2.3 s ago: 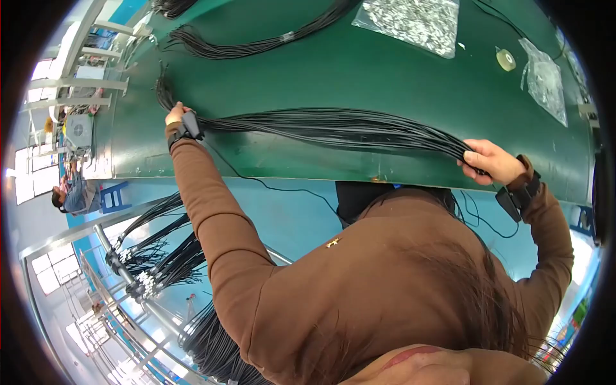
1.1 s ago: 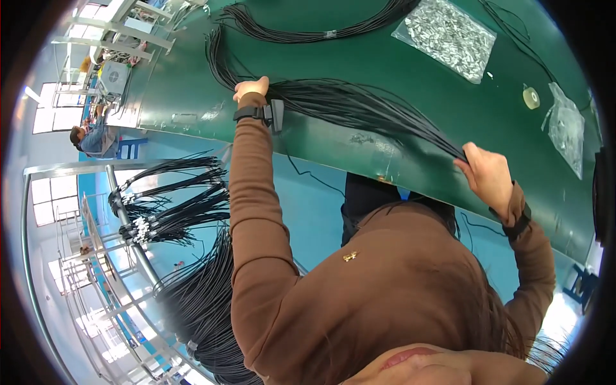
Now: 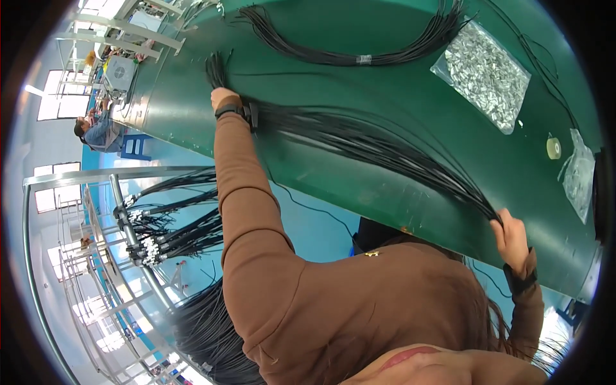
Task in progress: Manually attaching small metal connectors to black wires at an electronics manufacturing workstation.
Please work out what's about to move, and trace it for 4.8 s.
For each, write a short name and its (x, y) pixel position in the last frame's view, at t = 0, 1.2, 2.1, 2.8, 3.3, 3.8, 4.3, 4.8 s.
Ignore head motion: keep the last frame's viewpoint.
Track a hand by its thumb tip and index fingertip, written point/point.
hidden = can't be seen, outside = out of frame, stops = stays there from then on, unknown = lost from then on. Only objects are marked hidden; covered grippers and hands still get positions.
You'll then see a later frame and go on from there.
loose bundle of black wires: (351, 138) (355, 129) (367, 137) (341, 144) (339, 139) (347, 132) (397, 140) (414, 129)
left hand: (231, 95)/(227, 96) (209, 96)/(206, 110) (255, 90)/(218, 94) (226, 96)/(205, 98) (213, 92)/(203, 102) (200, 100)/(194, 111) (302, 81)/(290, 63) (417, 116)/(420, 105)
right hand: (493, 221)/(496, 221) (498, 208)/(503, 216) (491, 211)/(502, 213) (490, 229)/(499, 229) (489, 231)/(493, 229) (498, 216)/(499, 226) (496, 205)/(495, 209) (498, 187)/(500, 186)

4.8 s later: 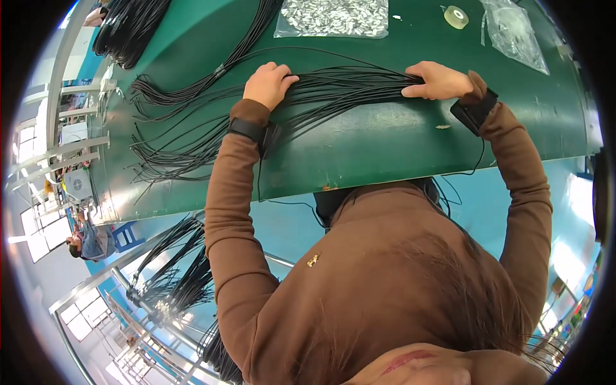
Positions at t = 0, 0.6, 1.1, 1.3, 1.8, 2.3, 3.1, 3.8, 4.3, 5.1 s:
loose bundle of black wires: (289, 96) (272, 120) (276, 122) (279, 117) (282, 119) (273, 124) (271, 123) (280, 103) (289, 96) (286, 92)
left hand: (291, 81)/(289, 71) (275, 110)/(258, 100) (307, 99)/(302, 92) (310, 100)/(308, 95) (308, 96)/(308, 93) (312, 116)/(314, 108) (314, 131)/(318, 124) (315, 115)/(319, 104) (348, 120)/(341, 87) (344, 109)/(324, 81)
right hand: (408, 92)/(414, 89) (420, 103)/(430, 104) (413, 111)/(426, 107) (413, 103)/(420, 90) (356, 91)/(359, 78) (349, 79)/(351, 58) (360, 68)/(353, 59) (397, 71)/(397, 63) (323, 10)/outside (322, 3)/outside

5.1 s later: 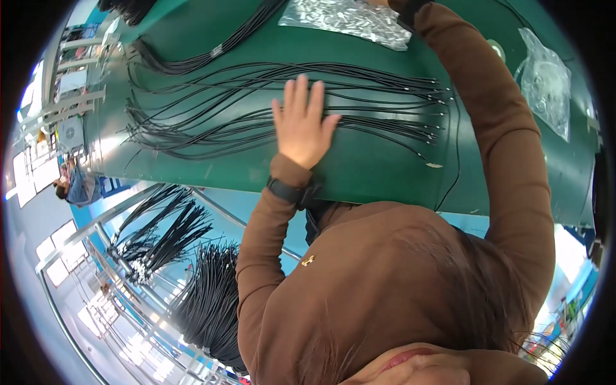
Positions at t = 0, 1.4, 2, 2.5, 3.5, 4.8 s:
loose bundle of black wires: (274, 104) (293, 107) (293, 107) (293, 107) (293, 107) (247, 104)
handful of small metal connectors: hidden hidden (439, 117) (438, 116) (461, 172) (446, 179)
left hand: (338, 119)/(324, 86) (434, 99)/(426, 83) (439, 45)/(438, 34) (428, 52)/(427, 47) (375, 142)/(378, 137) (395, 102)/(392, 90)
right hand: outside (426, 92)/(410, 95) (449, 93)/(443, 96) (442, 93)/(437, 95) (464, 150)/(457, 148) (447, 158)/(440, 158)

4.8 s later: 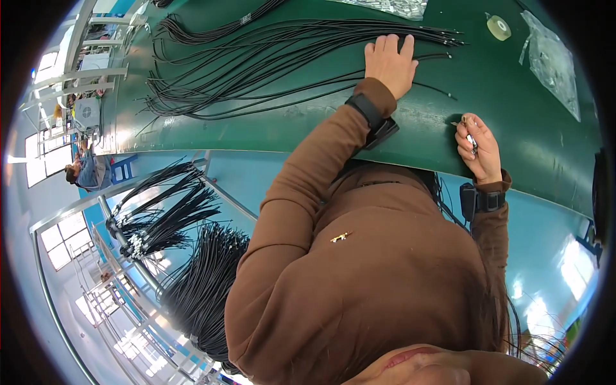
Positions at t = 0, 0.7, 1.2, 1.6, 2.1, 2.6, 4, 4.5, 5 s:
loose bundle of black wires: (274, 50) (378, 35) stops
handful of small metal connectors: (472, 142) (472, 145) (480, 144) (469, 138) (461, 126) (456, 136) (451, 131) (470, 120) (488, 150)
black wire with metal tip: (294, 102) (294, 102) (331, 96) (331, 104) (329, 113) (333, 114) (337, 114) (332, 111) (340, 122)
small silver connector sleeve: hidden (469, 122) (486, 123) (468, 125) (455, 120) (447, 114) hidden hidden hidden
left hand: (416, 66)/(413, 54) (382, 89)/(388, 79) (437, 105)/(439, 103) (424, 112)/(427, 110) (424, 118)/(428, 115) (426, 115)/(426, 113) (433, 111)/(434, 107) (399, 107)/(398, 105) (304, 125)/(305, 120)
right hand: (470, 120)/(464, 121) (473, 122)/(467, 123) (481, 120)/(476, 123) (463, 121)/(458, 124) (450, 117)/(446, 119) (456, 115)/(446, 114) (445, 105)/(439, 110) (458, 106)/(455, 110) (477, 138)/(475, 142)

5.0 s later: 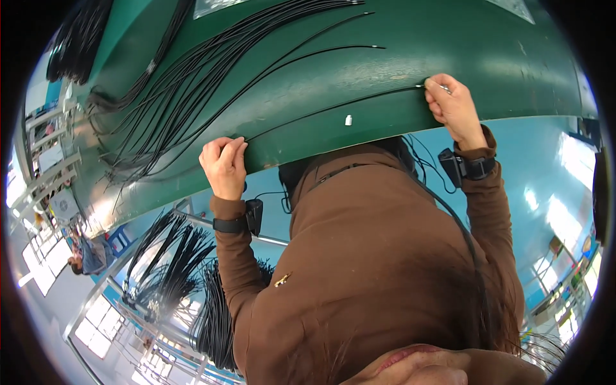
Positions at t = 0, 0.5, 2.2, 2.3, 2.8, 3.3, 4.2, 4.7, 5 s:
handful of small metal connectors: (445, 90) hidden (411, 62) (411, 63) (398, 69) (404, 68) (399, 68) (392, 66) (393, 66)
black wire with metal tip: (245, 89) (245, 89) (249, 98) (250, 97) (251, 106) stops
small silver connector sleeve: hidden hidden (398, 44) (398, 45) (381, 49) hidden hidden hidden hidden
left hand: (244, 145)/(242, 140) (231, 149)/(227, 141) (370, 50)/(366, 46) (370, 51)/(366, 47) (378, 58)/(378, 51) (372, 60)/(373, 56) (379, 81)/(379, 77) (371, 77)/(371, 77) (370, 81)/(369, 80)
right hand: (427, 81)/(427, 86) (441, 78)/(437, 81) (405, 41)/(401, 48) (406, 42)/(401, 49) (391, 43)/(382, 54) (403, 40)/(380, 49) (399, 40)/(385, 51) (396, 43)/(385, 52) (387, 44)/(381, 53)

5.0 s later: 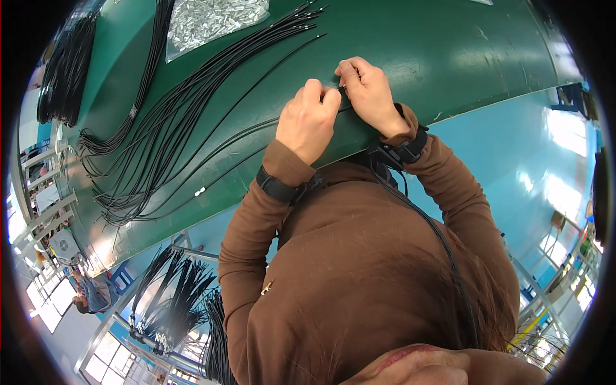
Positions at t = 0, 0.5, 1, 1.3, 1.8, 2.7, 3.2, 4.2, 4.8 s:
handful of small metal connectors: (350, 83) (352, 83) (356, 76) (359, 76) (391, 70) hidden hidden (354, 64) (364, 70)
black wire with metal tip: (231, 141) (228, 142) (228, 141) (227, 145) (218, 157) (239, 158) (231, 163) (217, 172) (217, 172)
black wire with metal tip: (220, 123) (220, 123) (220, 123) (220, 123) (220, 123) (220, 123) (220, 123) (221, 129) (227, 134)
left hand: (328, 103)/(328, 102) (333, 86)/(331, 79) (329, 88)/(328, 80) (327, 91)/(323, 86) (193, 174)/(192, 173) (194, 193)/(189, 190) (194, 190)/(191, 187) (298, 57)/(296, 48) (300, 74)/(301, 72)
right hand: (341, 63)/(338, 72) (347, 56)/(337, 68) (332, 75)/(335, 78) (337, 72)/(337, 79) (371, 68)/(374, 74) (371, 80)/(377, 79) (376, 77)/(384, 78) (343, 40)/(332, 58) (350, 42)/(341, 66)

